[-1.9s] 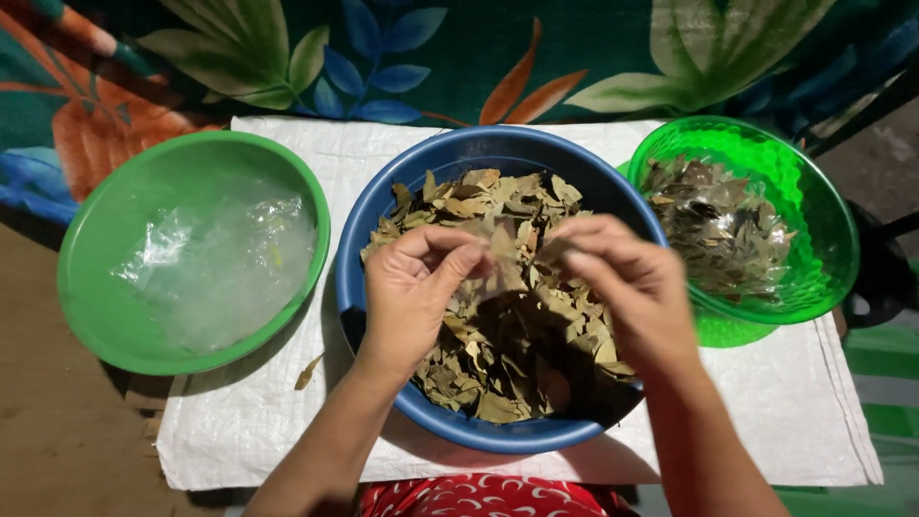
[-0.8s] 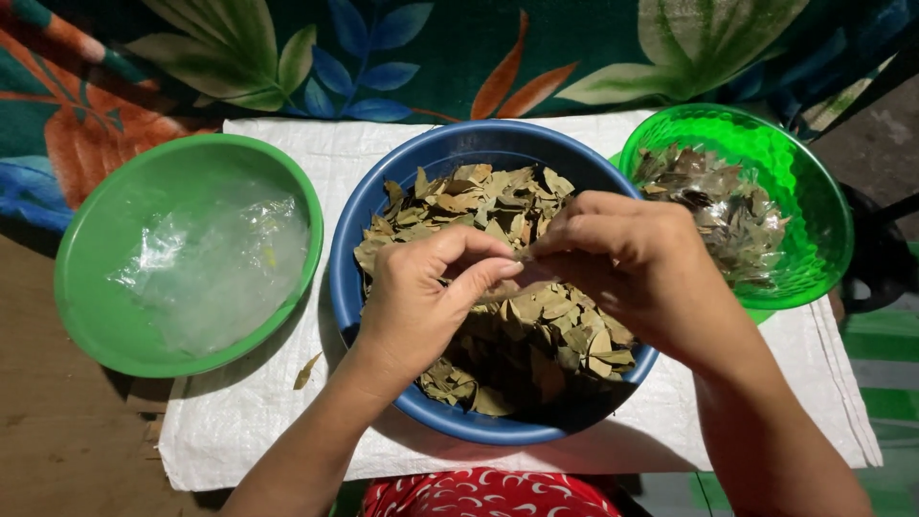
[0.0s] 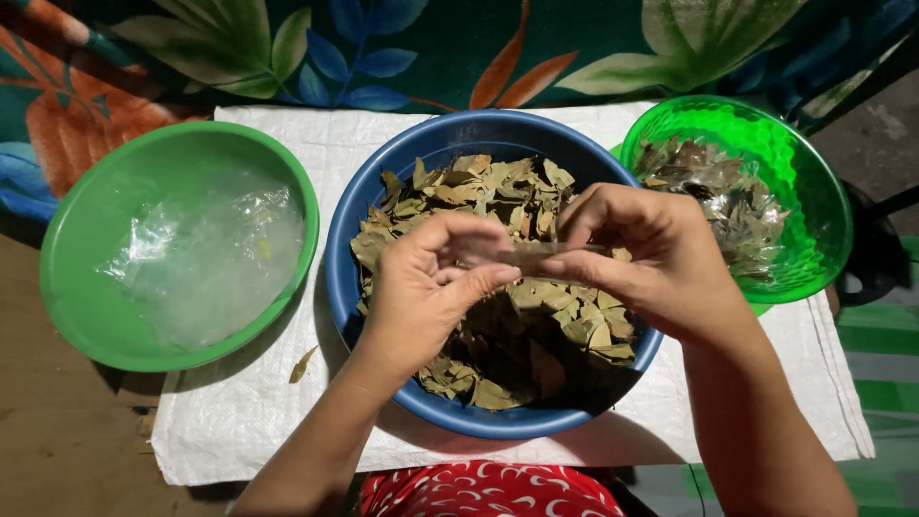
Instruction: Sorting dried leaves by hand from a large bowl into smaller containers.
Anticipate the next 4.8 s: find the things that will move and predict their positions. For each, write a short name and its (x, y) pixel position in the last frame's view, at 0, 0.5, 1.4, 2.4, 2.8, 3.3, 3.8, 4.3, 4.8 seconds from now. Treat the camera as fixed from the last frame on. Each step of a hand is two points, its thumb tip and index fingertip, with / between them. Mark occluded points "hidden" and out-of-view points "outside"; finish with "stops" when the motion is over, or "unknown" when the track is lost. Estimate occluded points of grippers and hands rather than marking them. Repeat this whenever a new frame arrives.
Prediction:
small clear plastic bag: (503, 258) (458, 251) (468, 241) (505, 279) (503, 276) (496, 267) (469, 267) (469, 275) (477, 276)
large dried leaf: hidden hidden (542, 225) (553, 226) (586, 213) (562, 222) (532, 215) (510, 247) (520, 262)
left hand: (512, 272)/(507, 238) (452, 247)/(449, 236) (436, 240)/(448, 238) (483, 280)/(471, 226) (488, 272)/(491, 267) (474, 272)/(469, 262) (447, 263)/(452, 257) (453, 272)/(455, 261) (457, 265)/(468, 245)
right hand: (546, 269)/(567, 266) (535, 279)/(534, 245) (567, 216)/(589, 207) (554, 239)/(559, 205) (594, 227)/(604, 210) (561, 229)/(574, 218) (531, 222)/(546, 211) (516, 257)/(527, 255) (528, 278)/(534, 272)

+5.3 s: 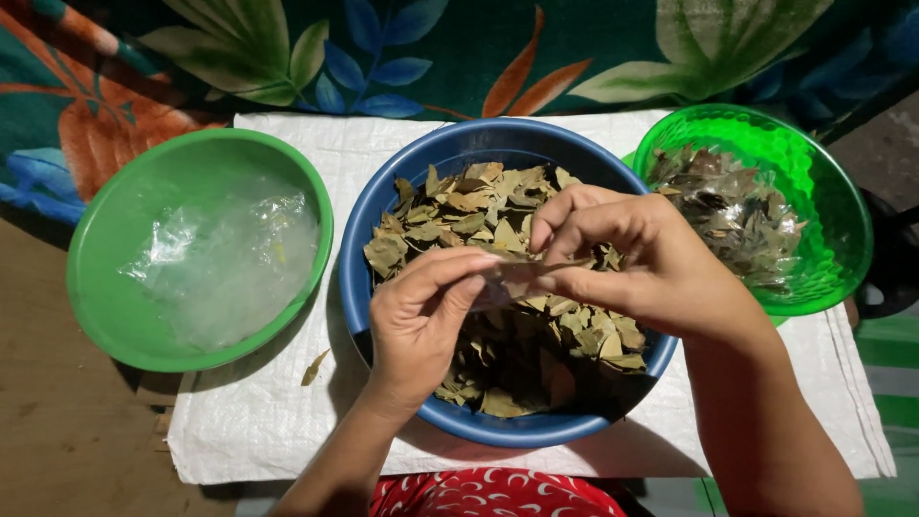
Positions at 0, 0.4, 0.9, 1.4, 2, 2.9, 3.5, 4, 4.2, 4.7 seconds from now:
small clear plastic bag: (503, 283) (502, 282) (502, 285) (496, 290) (493, 296) (520, 277) (523, 300) (526, 290) (530, 294) (521, 310)
large dried leaf: (528, 269) (522, 266) (519, 273) (510, 283) (506, 291) hidden hidden hidden hidden hidden
left hand: (485, 279)/(491, 262) (492, 290)/(490, 244) (497, 297)/(490, 230) (520, 324)/(486, 211) (526, 322)/(478, 208) (533, 326)/(449, 191) (529, 314)/(480, 211) (511, 307)/(475, 216) (500, 303)/(458, 209) (518, 325)/(505, 245)
right hand: (539, 283)/(542, 280) (540, 270)/(536, 268) (538, 282)/(537, 283) (529, 278)/(521, 279) (519, 285)/(514, 287) (527, 266)/(531, 266) (519, 300)/(537, 286) (510, 298)/(535, 291) (530, 296)/(514, 269) (510, 323)/(535, 296)

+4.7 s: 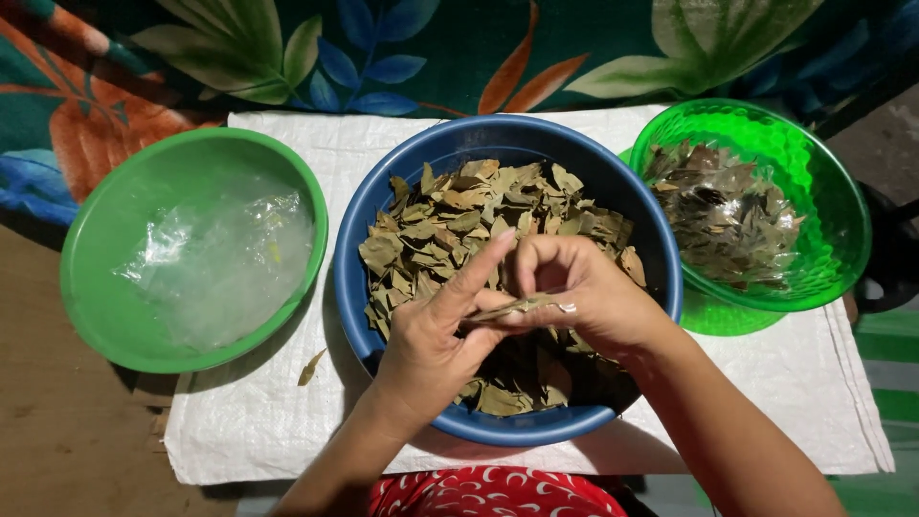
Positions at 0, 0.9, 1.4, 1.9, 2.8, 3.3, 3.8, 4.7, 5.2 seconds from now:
small clear plastic bag: (517, 309) (453, 254) (452, 248) (467, 259) (466, 273) (480, 279) (493, 284) (485, 286) (459, 266)
dried leaf piece: hidden hidden (543, 242) (533, 217) (498, 233) (490, 264) hidden hidden hidden
left hand: (514, 324)/(500, 243) (437, 253)/(432, 239) (436, 242)/(439, 240) (457, 253)/(453, 240) (451, 261)/(459, 259) (474, 272)/(479, 253) (518, 308)/(500, 216) (507, 299)/(498, 218) (460, 264)/(468, 249)
right hand: (506, 322)/(532, 294) (534, 284)/(530, 254) (546, 246)/(544, 228) (529, 219)/(539, 203) (503, 236)/(502, 217) (491, 281)/(494, 273) (476, 283)/(511, 259) (492, 285)/(506, 287) (550, 272)/(549, 261)

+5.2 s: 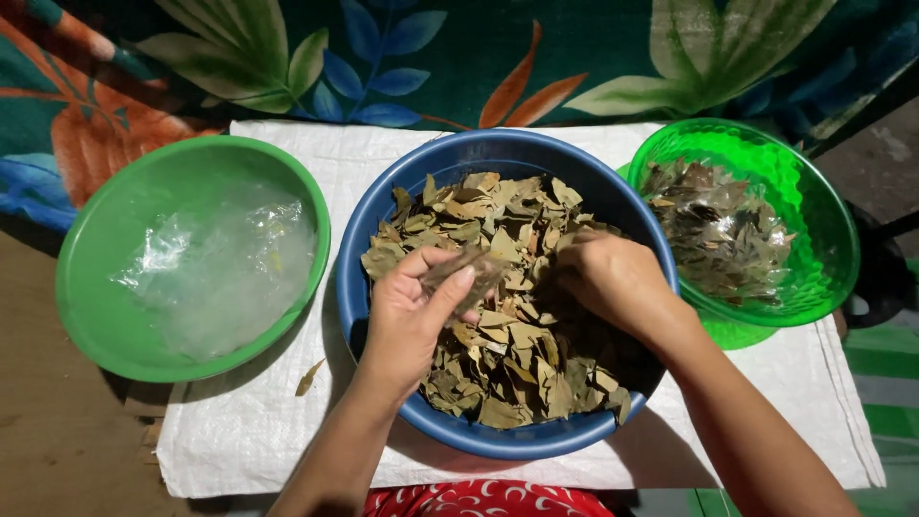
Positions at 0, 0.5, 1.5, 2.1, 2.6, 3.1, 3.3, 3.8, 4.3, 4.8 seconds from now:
small clear plastic bag: (467, 276) (479, 268) (485, 282) (471, 277) (485, 295) (494, 303) (501, 297) (487, 291) (498, 304) (724, 242)
dark dried leaf: hidden (561, 225) (509, 265) (554, 226) (523, 244) (523, 281) (518, 282) hidden hidden hidden
left hand: (468, 273)/(476, 259) (475, 271)/(488, 268) (484, 283)/(496, 270) (476, 279)/(487, 268) (496, 293)/(505, 291) (491, 285)/(509, 283) (498, 289)/(513, 288) (516, 307)/(508, 266) (514, 320)/(499, 259) (459, 340)/(447, 284)
right hand: (554, 283)/(553, 272) (579, 224)/(571, 192) (516, 260)/(510, 257) (579, 224)/(570, 201) (541, 235)/(537, 212) (544, 274)/(535, 256) (529, 280)/(526, 268) (511, 288)/(527, 281) (536, 309)/(494, 313) (768, 270)/(760, 233)

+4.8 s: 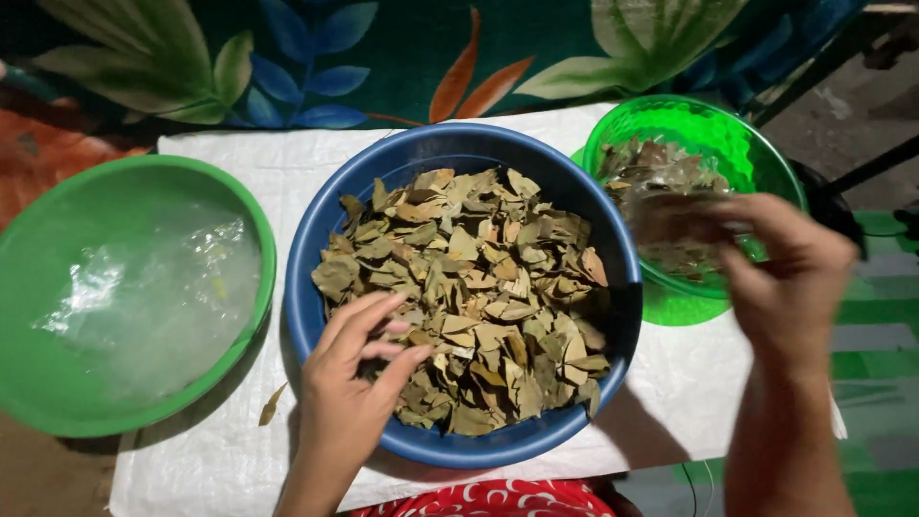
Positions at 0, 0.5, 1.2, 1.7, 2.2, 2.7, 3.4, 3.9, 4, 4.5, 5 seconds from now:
small clear plastic bag: (678, 223) (707, 249) (691, 234) stops
small clear plastic bag: hidden hidden hidden hidden hidden (104, 280) (115, 272) outside outside (373, 224) (454, 288)
small olive dried leaf: hidden hidden hidden hidden hidden hidden hidden hidden hidden (523, 268) (498, 269)
left hand: (423, 352)/(403, 295) (419, 358)/(403, 305) (419, 351)/(409, 307) (424, 355)/(413, 312) (173, 263)/(161, 237) (99, 289)/(117, 290) (101, 275)/(101, 278) (32, 226)/outside outside (379, 232)/(357, 182) (453, 274)/(450, 266)
right hand: (723, 246)/(711, 210) (729, 270)/(743, 223) (605, 298)/(585, 267) (529, 278)/(518, 278) (522, 288)/(510, 252) (516, 296)/(504, 247) (518, 290)/(520, 273) (524, 287)/(527, 251) (525, 284)/(525, 256) (512, 286)/(522, 254) (513, 259)/(513, 256)

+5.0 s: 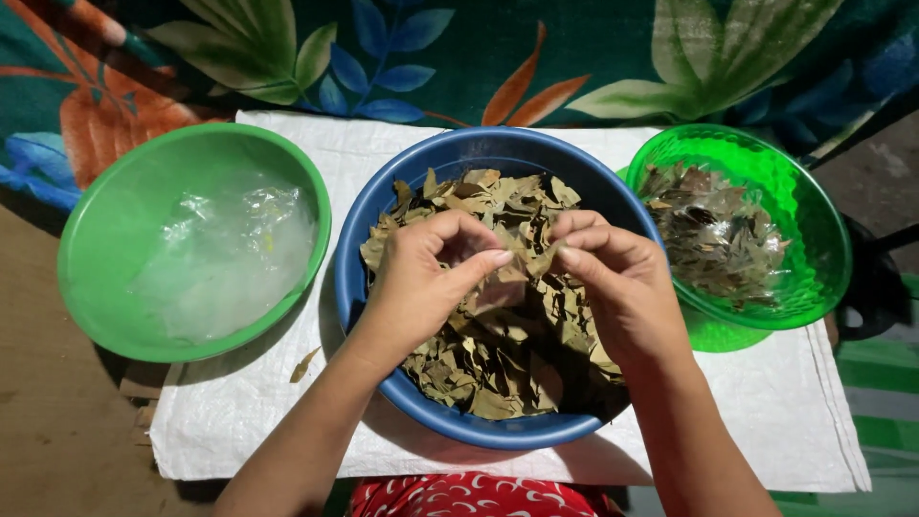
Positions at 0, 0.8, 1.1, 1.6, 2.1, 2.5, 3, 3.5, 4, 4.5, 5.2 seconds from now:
small clear plastic bag: (501, 270) (483, 284) (483, 276) (501, 267) (506, 267) (507, 269) (477, 251) (473, 259) (491, 263) (486, 263) (498, 291)
small olive dried leaf: (543, 260) (526, 278) (507, 296) (518, 300) (556, 254) (545, 242) (493, 231) (492, 251) (511, 251) (512, 264) hidden
left hand: (501, 257)/(500, 249) (490, 266)/(470, 189) (499, 243)/(479, 174) (489, 260)/(492, 252) (493, 274)/(494, 261) (486, 273)/(487, 266) (454, 249)/(448, 238) (471, 243)/(471, 235) (508, 275)/(513, 244) (514, 280)/(505, 232) (508, 291)/(519, 251)
right hand: (558, 252)/(559, 249) (537, 281)/(539, 275) (506, 307)/(505, 300) (517, 309)/(520, 306) (565, 256)/(567, 242) (554, 237)/(554, 234) (501, 230)/(512, 218) (509, 252)/(487, 248) (509, 263)/(523, 223) (516, 272)/(529, 270) (487, 282)/(507, 281)

